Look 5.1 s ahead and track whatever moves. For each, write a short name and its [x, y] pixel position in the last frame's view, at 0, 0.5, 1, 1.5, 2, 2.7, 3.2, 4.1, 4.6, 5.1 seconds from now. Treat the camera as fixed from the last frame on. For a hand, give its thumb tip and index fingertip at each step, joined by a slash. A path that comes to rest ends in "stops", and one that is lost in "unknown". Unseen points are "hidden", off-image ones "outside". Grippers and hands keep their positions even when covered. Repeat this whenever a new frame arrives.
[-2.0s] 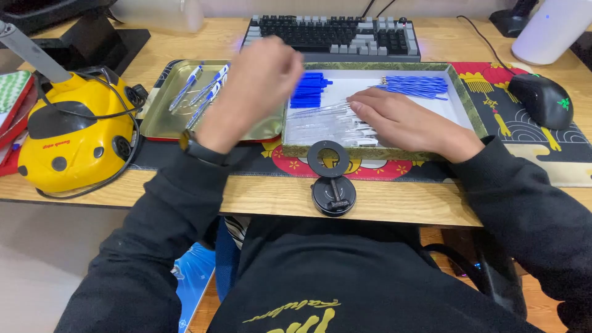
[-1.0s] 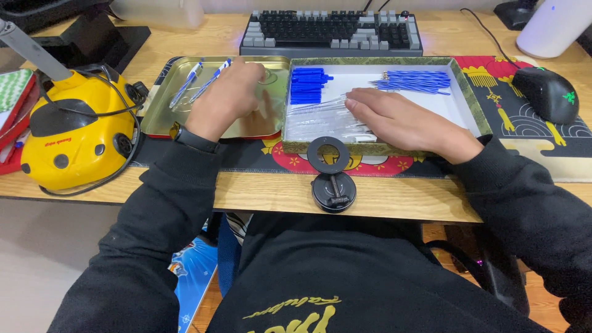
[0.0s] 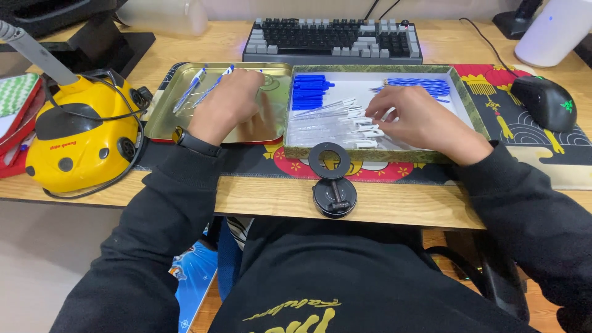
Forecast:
blue and white clear pen: [256, 81] [257, 82] [258, 84] [258, 84] [259, 88] [258, 91] [258, 93] [326, 66] [349, 86] [346, 93]
blue pen plunger: hidden hidden hidden hidden hidden hidden [269, 80] [361, 57] [391, 79] [389, 89]
left hand: [241, 110]/[259, 91] [242, 106]/[252, 101] [238, 104]/[251, 101] [237, 105]/[251, 102] [242, 104]/[254, 101] [243, 104]/[254, 100] [251, 112]/[248, 108] [298, 79]/[299, 92] [323, 98]/[308, 103] [325, 102]/[317, 103]
right hand: [377, 124]/[366, 117] [395, 127]/[385, 130] [420, 136]/[410, 135] [419, 127]/[407, 132] [426, 146]/[422, 150] [436, 152]/[433, 157] [431, 142]/[427, 151] [374, 95]/[363, 75] [376, 89]/[378, 98] [366, 102]/[367, 100]

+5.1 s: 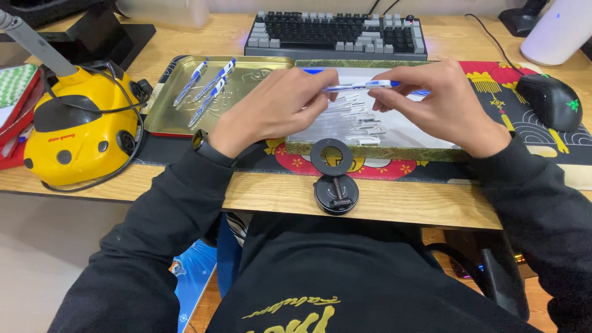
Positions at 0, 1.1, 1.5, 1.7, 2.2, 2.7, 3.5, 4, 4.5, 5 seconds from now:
blue and white clear pen: [350, 87] [337, 68] [346, 72] [346, 75] [343, 70] [346, 66] [345, 76] [350, 70] [348, 95] [326, 89]
blue pen plunger: [394, 83] [362, 56] [368, 61] [367, 65] [369, 59] [371, 54] [364, 62] [382, 56] stops
left hand: [328, 95]/[320, 97] [338, 75]/[342, 69] [342, 81]/[349, 73] [340, 84]/[350, 68] [345, 79]/[330, 88] [346, 76]/[324, 89] [339, 86]/[348, 71] [347, 80]/[351, 70] [361, 104]/[369, 80] [334, 84]/[354, 63]
right hand: [370, 96]/[371, 94] [385, 75]/[367, 72] [366, 96]/[350, 102] [366, 102]/[349, 107] [366, 98]/[350, 108] [370, 94]/[352, 104] [348, 101]/[342, 116] [402, 60]/[385, 77] [363, 71]/[385, 121] [398, 51]/[396, 64]

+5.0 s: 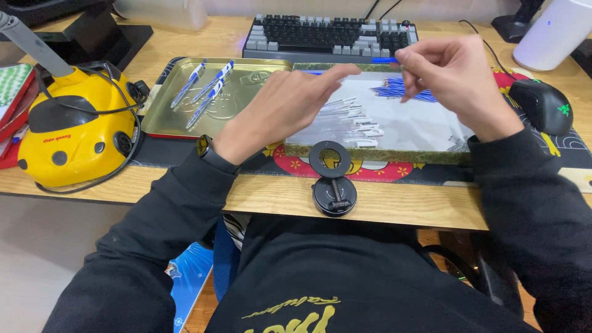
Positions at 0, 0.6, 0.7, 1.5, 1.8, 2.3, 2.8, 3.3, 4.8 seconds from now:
blue and white clear pen: [326, 93] [331, 90] [330, 90] [330, 92] [330, 93] [329, 94] [328, 94] [333, 88] [333, 107]
blue pen plunger: [385, 60] hidden hidden hidden [312, 72] hidden hidden hidden hidden
left hand: [334, 87]/[353, 67] [339, 90]/[346, 78] [339, 90]/[345, 79] [335, 94]/[344, 83] [336, 94]/[344, 84] [336, 96]/[344, 84] [336, 95]/[343, 82] [346, 96]/[352, 72] [348, 102]/[352, 102]
right hand: [396, 56]/[394, 68] [337, 66]/[333, 72] [334, 68]/[324, 73] [336, 86]/[332, 85] [335, 84]/[325, 79] [328, 82]/[317, 82] [321, 78]/[312, 83] [353, 48]/[373, 63] [522, 73]/[521, 61]

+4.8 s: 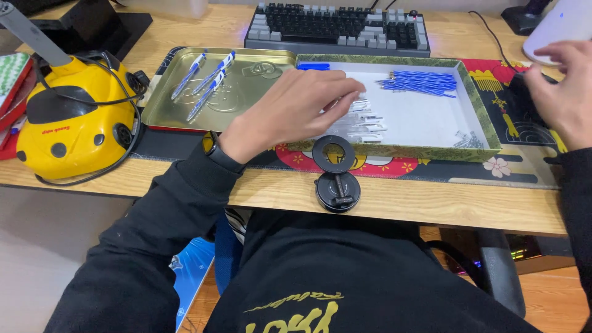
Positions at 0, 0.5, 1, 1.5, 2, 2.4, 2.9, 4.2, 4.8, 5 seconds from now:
blue and white clear pen: [339, 100] [344, 98] [347, 98] [335, 91] [335, 92] [337, 94] [337, 95] [348, 95] stops
blue ink refill: hidden hidden hidden [406, 80] [422, 110] [413, 113] [414, 89] hidden hidden hidden
black wired computer mouse: [535, 94] [535, 94] [535, 94] [535, 94] [535, 94] [535, 94] [535, 94] [534, 95] [526, 93] [518, 93]
left hand: [355, 96]/[359, 95] [350, 95]/[353, 90] [348, 82]/[346, 91] [343, 81]/[351, 80] [344, 81]/[354, 80] [346, 86]/[358, 82] [348, 87]/[360, 82] [350, 87]/[356, 85] stops
right hand: [534, 65]/[533, 53] [361, 107]/[354, 93] [360, 105]/[361, 103] [445, 77]/[444, 84] [460, 111]/[460, 108] [439, 127]/[437, 123] [440, 96]/[429, 86] [523, 100]/[555, 57] [511, 102]/[532, 61] [506, 102]/[522, 65]

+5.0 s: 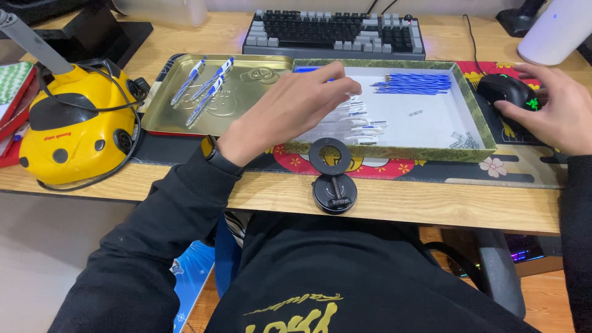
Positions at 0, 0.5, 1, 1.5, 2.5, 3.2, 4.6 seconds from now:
left hand: [344, 94]/[352, 91] [346, 97]/[353, 91] [344, 99]/[353, 94] [343, 99]/[351, 96] [345, 102]/[352, 96] stops
right hand: [501, 104]/[515, 67] [494, 105]/[505, 73] [495, 105]/[505, 74] [494, 104]/[500, 74] stops

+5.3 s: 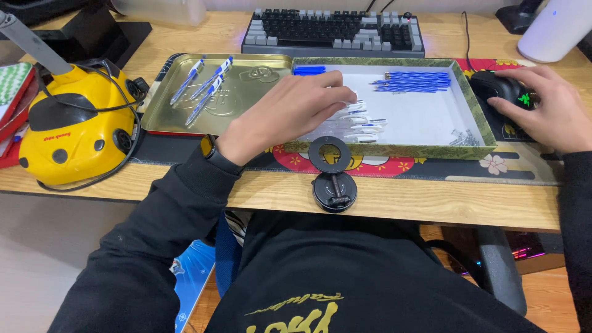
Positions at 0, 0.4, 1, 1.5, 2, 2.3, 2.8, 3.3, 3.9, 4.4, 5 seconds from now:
blue and white clear pen: [348, 105] [348, 105] [348, 105] [348, 106] [348, 106] [348, 107] [348, 106] [349, 107] [347, 106] [349, 103] [344, 84]
left hand: [343, 105]/[349, 99] [343, 105]/[349, 100] [344, 106]/[350, 101] [344, 106]/[349, 102] [342, 107]/[349, 102] [343, 108]/[348, 101] [343, 107]/[348, 104] [341, 109]/[348, 104] [342, 108]/[347, 103] [344, 103]/[352, 97] [347, 94]/[356, 75]
right hand: [494, 101]/[497, 73] [493, 101]/[498, 72] [495, 100]/[497, 72] [494, 101]/[498, 73] [494, 100]/[498, 72] [493, 101]/[498, 73] [495, 101]/[498, 72] [494, 100]/[498, 73] [493, 100]/[498, 74] [501, 41]/[492, 42] [362, 98]/[359, 87]

